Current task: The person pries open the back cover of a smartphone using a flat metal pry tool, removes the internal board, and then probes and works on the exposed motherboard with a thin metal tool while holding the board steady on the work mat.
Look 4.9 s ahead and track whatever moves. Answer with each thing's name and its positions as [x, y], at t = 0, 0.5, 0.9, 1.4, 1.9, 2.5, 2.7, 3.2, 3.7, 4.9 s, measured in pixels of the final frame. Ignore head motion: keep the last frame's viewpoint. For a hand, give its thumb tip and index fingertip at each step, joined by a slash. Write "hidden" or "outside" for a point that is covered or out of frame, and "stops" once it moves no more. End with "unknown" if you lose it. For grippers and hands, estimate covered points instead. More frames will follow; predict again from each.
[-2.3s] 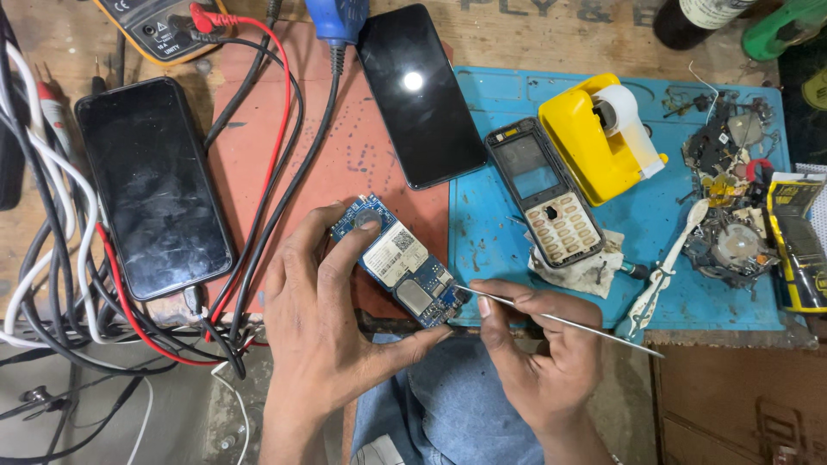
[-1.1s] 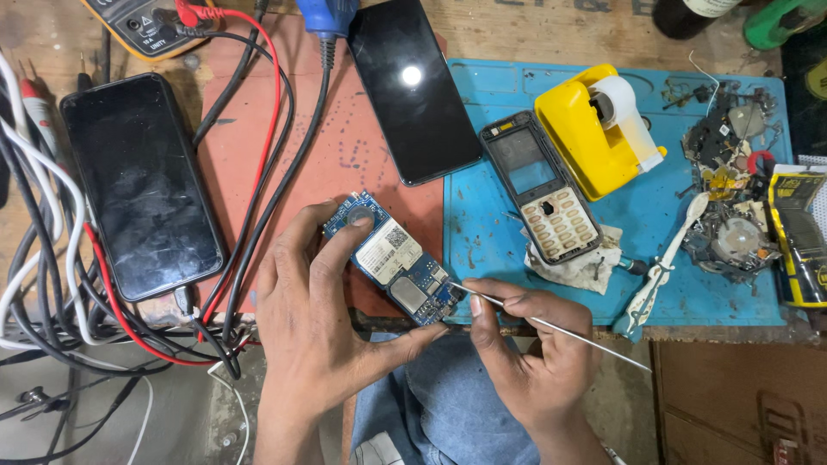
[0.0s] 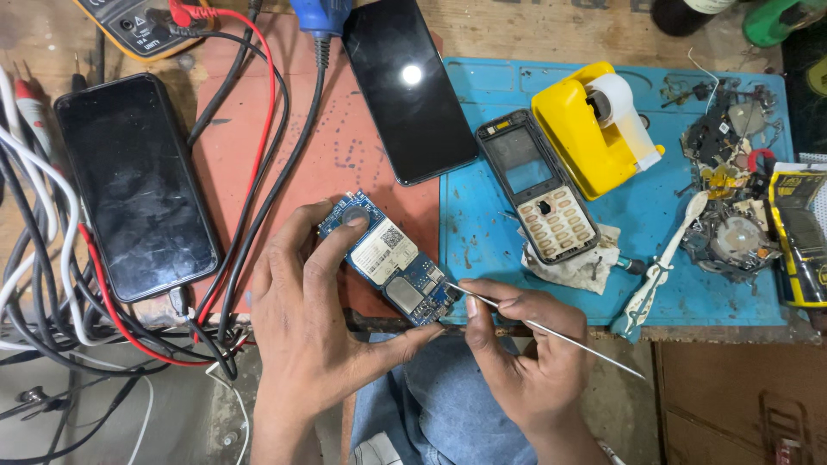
blue phone circuit board: [386, 258] [386, 259] [385, 258] [385, 258] [386, 259] [385, 258] [385, 258] [384, 258] [383, 257] [404, 252]
thin metal tweezers: [545, 331] [546, 331] [543, 331] [542, 330] [540, 334] [532, 337] [532, 339] [533, 337] [529, 341] hidden

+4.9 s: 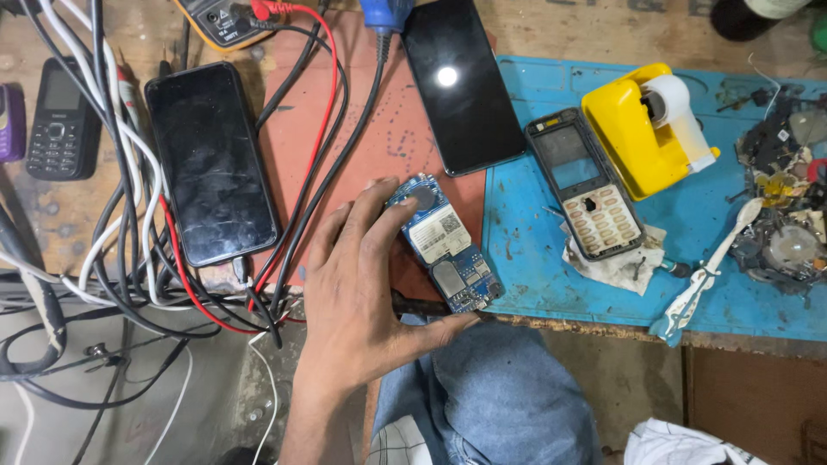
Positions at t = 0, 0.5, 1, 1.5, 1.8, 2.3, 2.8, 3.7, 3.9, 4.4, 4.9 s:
blue phone circuit board: [443, 243] [435, 240] [446, 259] [467, 255] stops
thin metal tweezers: hidden hidden hidden [510, 351] [504, 354] [495, 364] [504, 355] [506, 352] [505, 352] [490, 361] [504, 361]
left hand: [470, 315]/[405, 198] [490, 300]/[385, 202] [434, 314]/[377, 231] [450, 311]/[410, 251] [454, 312]/[412, 260] stops

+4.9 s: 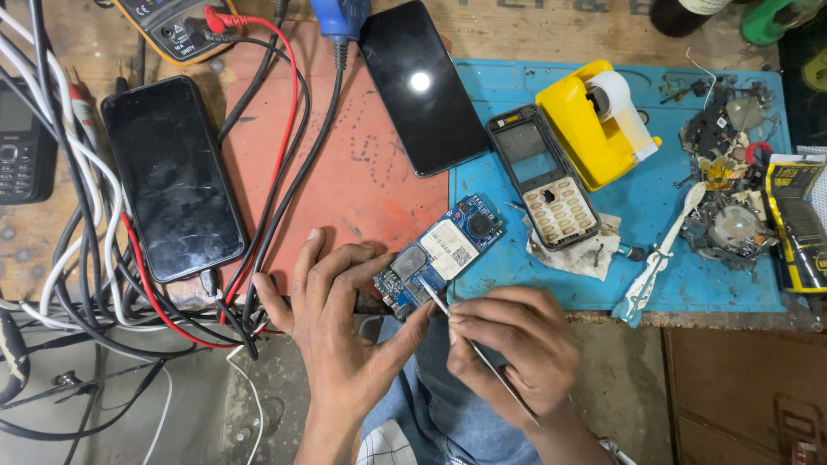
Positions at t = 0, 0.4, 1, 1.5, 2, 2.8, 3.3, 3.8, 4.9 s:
thin metal tweezers: [481, 354] [466, 355] stops

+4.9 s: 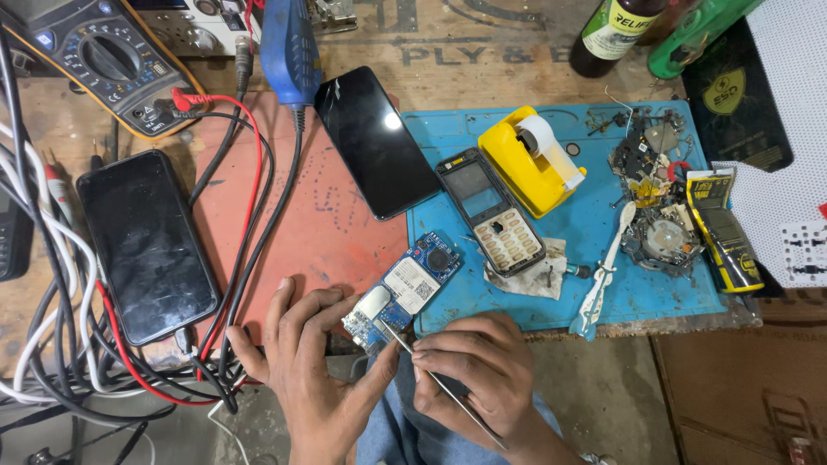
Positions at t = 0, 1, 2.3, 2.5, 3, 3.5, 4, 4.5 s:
thin metal tweezers: [445, 386] [443, 386] [448, 382] [450, 379] [456, 373] [448, 372] stops

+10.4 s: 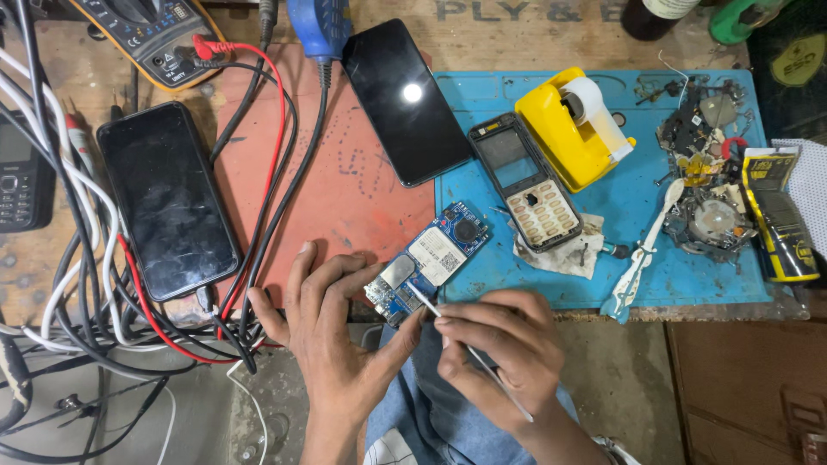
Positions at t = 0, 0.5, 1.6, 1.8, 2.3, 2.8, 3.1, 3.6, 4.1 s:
thin metal tweezers: [470, 351] [480, 342] [481, 348] [483, 352] [496, 349] [352, 187] stops
white toothbrush: [645, 248] [645, 248] [645, 248] [645, 248] [645, 248] [645, 248] [648, 243] [484, 347] [438, 306]
right hand: [437, 356]/[447, 321] [440, 350]/[448, 318] [446, 355]/[454, 325] [449, 357]/[455, 328] [459, 338]/[476, 318] [467, 291]/[521, 236] [621, 281]/[669, 255] [506, 381]/[505, 332] [458, 351]/[449, 309]

